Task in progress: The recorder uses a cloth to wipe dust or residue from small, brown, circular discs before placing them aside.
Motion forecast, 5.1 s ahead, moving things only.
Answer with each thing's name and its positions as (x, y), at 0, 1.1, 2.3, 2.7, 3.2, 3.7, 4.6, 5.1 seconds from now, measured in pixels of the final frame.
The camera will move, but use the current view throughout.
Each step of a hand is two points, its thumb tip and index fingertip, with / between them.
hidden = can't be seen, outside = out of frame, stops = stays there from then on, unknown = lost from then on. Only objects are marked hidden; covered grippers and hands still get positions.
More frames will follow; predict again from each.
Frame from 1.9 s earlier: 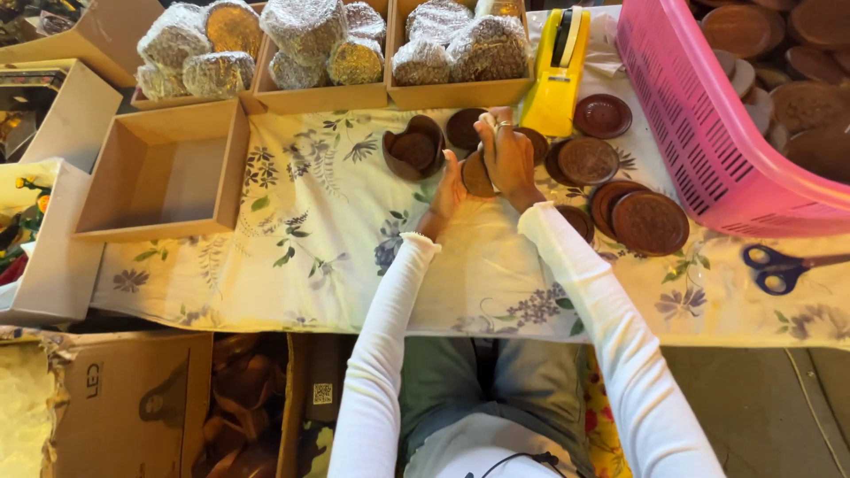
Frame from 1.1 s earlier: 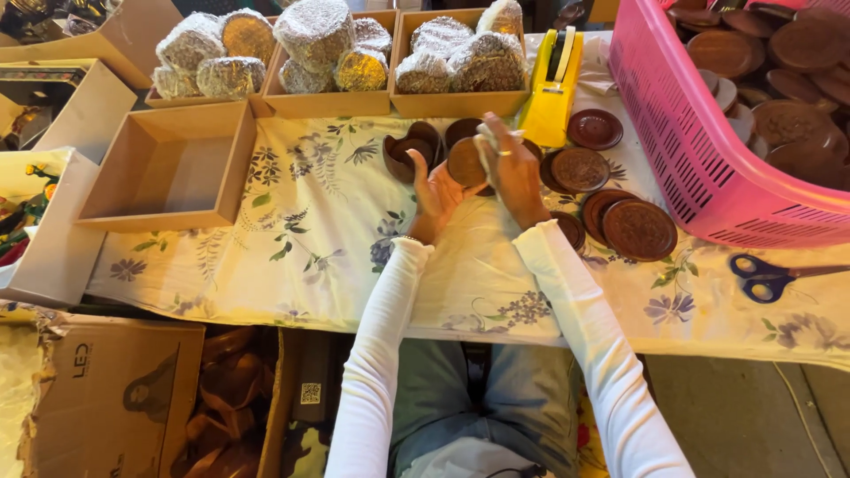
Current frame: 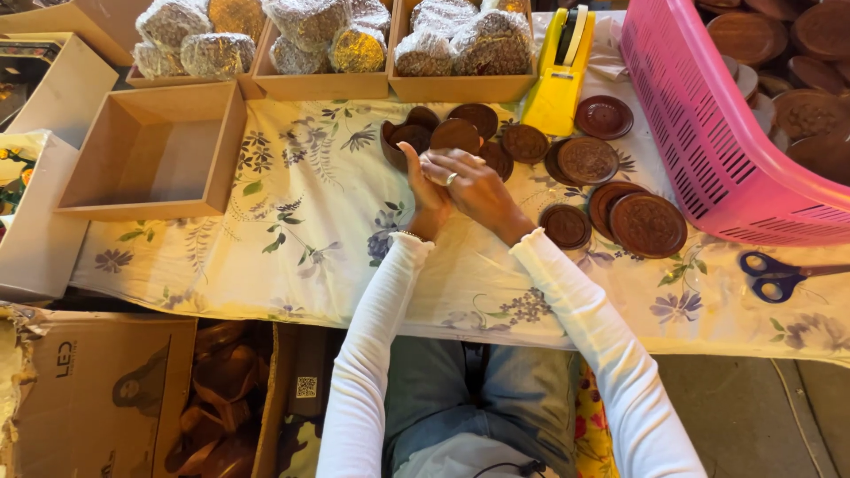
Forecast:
white wiping cloth: (436, 165) (487, 148) (464, 150) (490, 145) (449, 151) (453, 145) (457, 154) (455, 143)
small brown wooden disc: (454, 139) (454, 147) (478, 146) (470, 151) (440, 144) hidden hidden hidden
left hand: (406, 163)/(442, 175) (473, 153)/(464, 135) (433, 152)/(456, 143) (423, 145)/(470, 132) (411, 147)/(460, 128) (409, 145)/(460, 127) (426, 146)/(463, 131) (460, 155)/(461, 138)
right hand: (436, 184)/(422, 161) (485, 148)/(508, 105) (455, 184)/(437, 162) (491, 139)/(484, 115) (451, 184)/(436, 152) (454, 145)/(448, 133) (454, 161)/(453, 138) (457, 166)/(448, 139)

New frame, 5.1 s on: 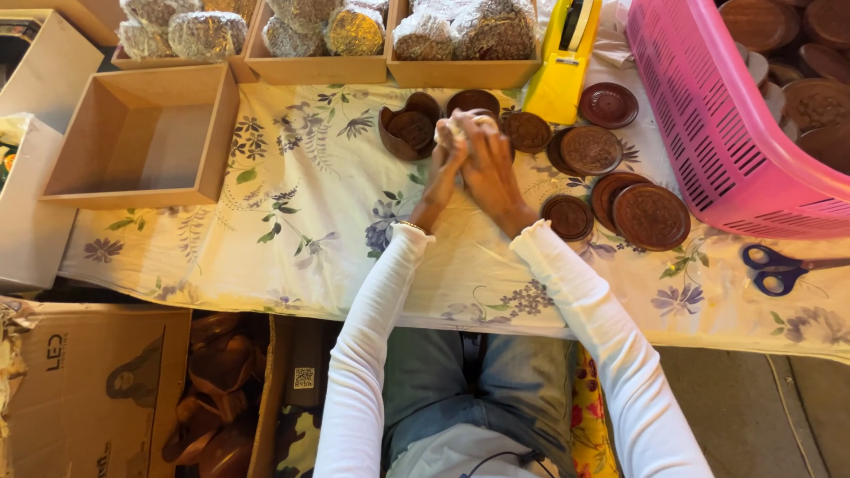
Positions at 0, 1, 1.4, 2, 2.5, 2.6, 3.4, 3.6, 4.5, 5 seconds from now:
white wiping cloth: (454, 130) (492, 122) (467, 130) (488, 125) (462, 123) (477, 124) (468, 124) (492, 129) (487, 125) (462, 127)
small brown wooden disc: hidden (487, 154) (489, 152) (493, 149) (480, 146) (478, 145) (486, 149) (489, 150) (483, 142) (467, 133)
left hand: (459, 143)/(460, 125) (478, 167)/(490, 145) (458, 153)/(461, 132) (481, 159)/(486, 142) (457, 152)/(462, 135) (470, 158)/(479, 138) (462, 151)/(468, 138) (470, 160)/(483, 147) (479, 153)/(478, 133) (458, 147)/(456, 134)
right hand: (456, 154)/(448, 126) (512, 117)/(497, 111) (470, 142)/(470, 117) (518, 114)/(481, 120) (474, 142)/(468, 112) (509, 122)/(472, 116) (488, 136)/(474, 114) (533, 110)/(479, 116) (517, 116)/(485, 116) (471, 145)/(460, 121)

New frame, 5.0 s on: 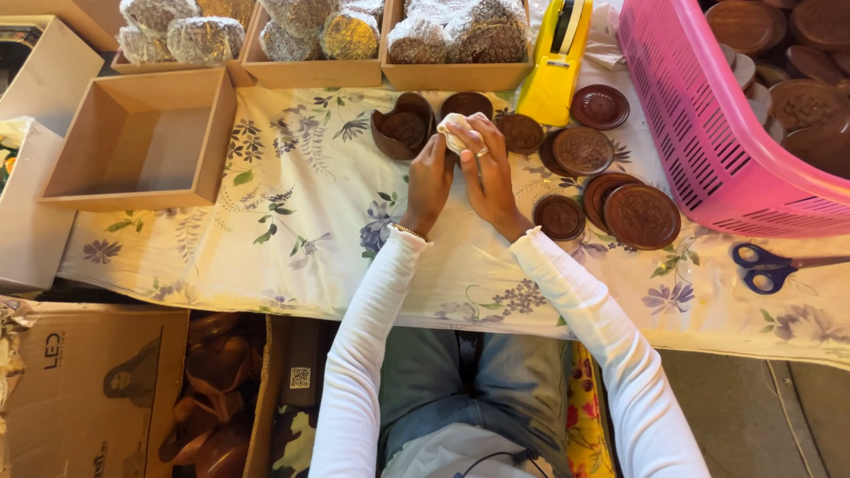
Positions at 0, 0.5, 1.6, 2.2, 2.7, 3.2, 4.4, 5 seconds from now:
white wiping cloth: (456, 131) (472, 133) (473, 143) (452, 178) (452, 182) (449, 180) (472, 143) (482, 157)
small brown wooden disc: (461, 138) (445, 129) (460, 152) (456, 133) (457, 133) (453, 130) (461, 137) (463, 145)
left hand: (453, 151)/(450, 138) (447, 134)/(445, 127) (438, 140)/(472, 131) (424, 135)/(465, 118) (427, 137)/(466, 120) (427, 134)/(456, 114) (446, 141)/(474, 115) (447, 142)/(473, 119)
right hand: (464, 149)/(453, 126) (472, 137)/(476, 108) (479, 140)/(474, 123) (450, 162)/(449, 142) (451, 164)/(454, 152) (450, 162)/(454, 147) (473, 142)/(468, 133) (480, 139)/(480, 126)

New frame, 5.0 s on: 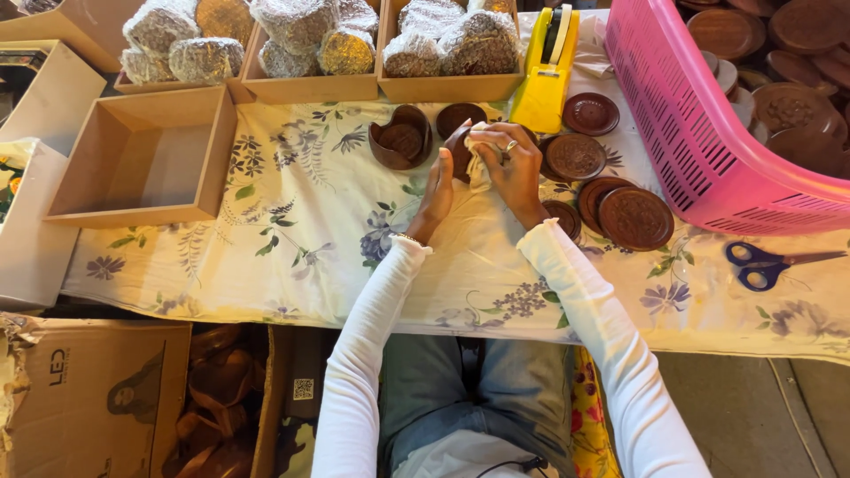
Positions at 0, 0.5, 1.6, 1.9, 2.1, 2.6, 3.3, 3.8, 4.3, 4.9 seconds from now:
white wiping cloth: (478, 162) (481, 140) (452, 174) (463, 170) (452, 172) (468, 174) (486, 149) (486, 146) (471, 145) (470, 156)
left hand: (444, 148)/(469, 126) (440, 147)/(465, 133) (432, 146)/(459, 129) (428, 140)/(455, 116) (431, 144)/(456, 124) (437, 145)/(459, 113) (448, 149)/(476, 122) (447, 150)/(473, 123) stops
right hand: (476, 144)/(475, 132) (481, 140)/(483, 128) (454, 162)/(454, 146) (468, 159)/(460, 150) (457, 162)/(453, 151) (467, 165)/(467, 154) (490, 141)/(495, 127) (489, 140)/(496, 129) (472, 156)/(475, 145) (472, 158)/(474, 146)

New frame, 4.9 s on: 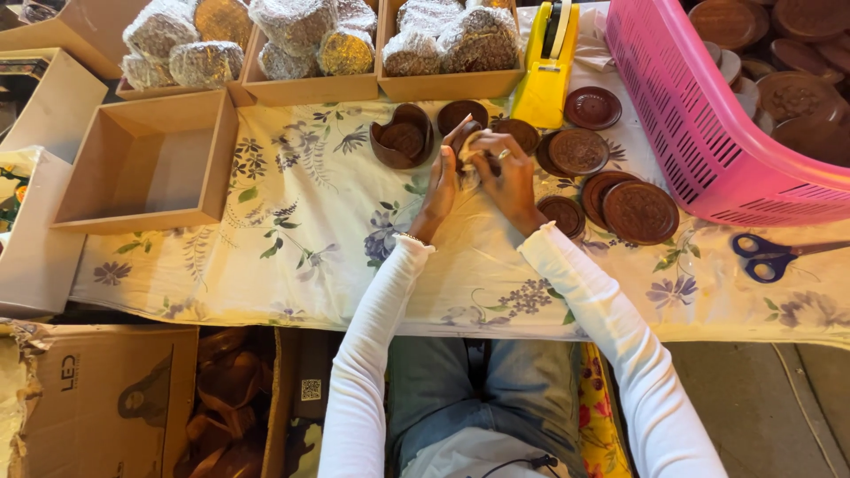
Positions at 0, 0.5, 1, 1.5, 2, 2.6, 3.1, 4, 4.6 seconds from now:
white wiping cloth: (471, 153) (476, 142) (483, 145) (476, 157) (472, 154) (445, 183) (457, 168) (478, 157) (473, 137)
left hand: (442, 147)/(469, 119) (446, 145)/(469, 119) (455, 147)/(478, 119) (452, 148)/(473, 121) (448, 146)/(471, 119) (419, 139)/(449, 115) (439, 147)/(466, 129) (444, 145)/(468, 128) (464, 161)/(463, 150)
right hand: (473, 154)/(476, 143) (479, 140)/(481, 130) (485, 141)/(491, 128) (480, 145)/(482, 134) (476, 145)/(481, 138) (448, 181)/(447, 163) (456, 166)/(464, 153) (485, 150)/(488, 139) (484, 159)/(460, 139)

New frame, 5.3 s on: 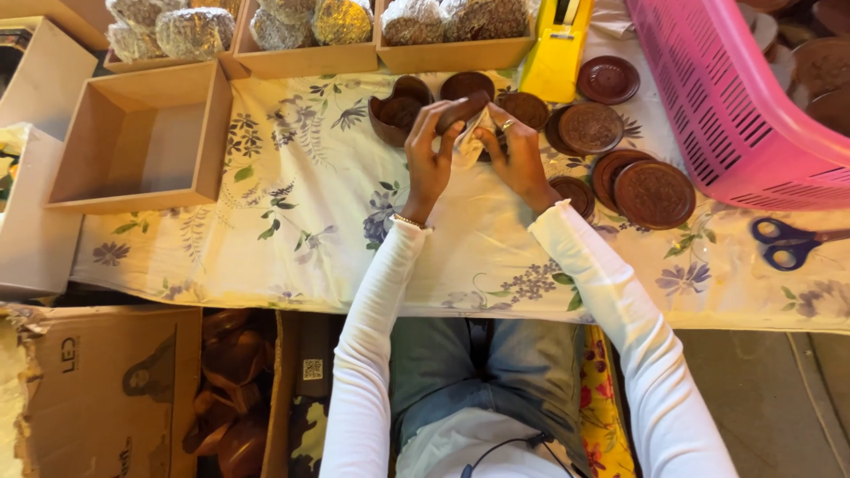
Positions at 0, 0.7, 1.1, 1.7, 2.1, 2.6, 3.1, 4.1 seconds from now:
white wiping cloth: (475, 135) (480, 125) (528, 91) (521, 94) (468, 101) (464, 106) (473, 105) (490, 123)
small brown wooden disc: (461, 112) (396, 104) stops
small brown wooden disc: (481, 134) (481, 134) (481, 134) (468, 116) (465, 133) (464, 134) (462, 135) (472, 126)
left hand: (460, 121)/(457, 102) (380, 99)/(368, 95) (473, 132)/(458, 107) (466, 121)/(457, 109) (477, 140)/(466, 129) (468, 137)/(460, 131) (470, 136)/(460, 112) (473, 137)/(466, 127)
right hand: (479, 129)/(486, 102) (492, 113)/(486, 94) (548, 81)/(569, 64) (533, 87)/(551, 63) (476, 123)/(456, 101) (470, 140)/(449, 121) (479, 128)/(461, 103) (500, 119)/(493, 86)

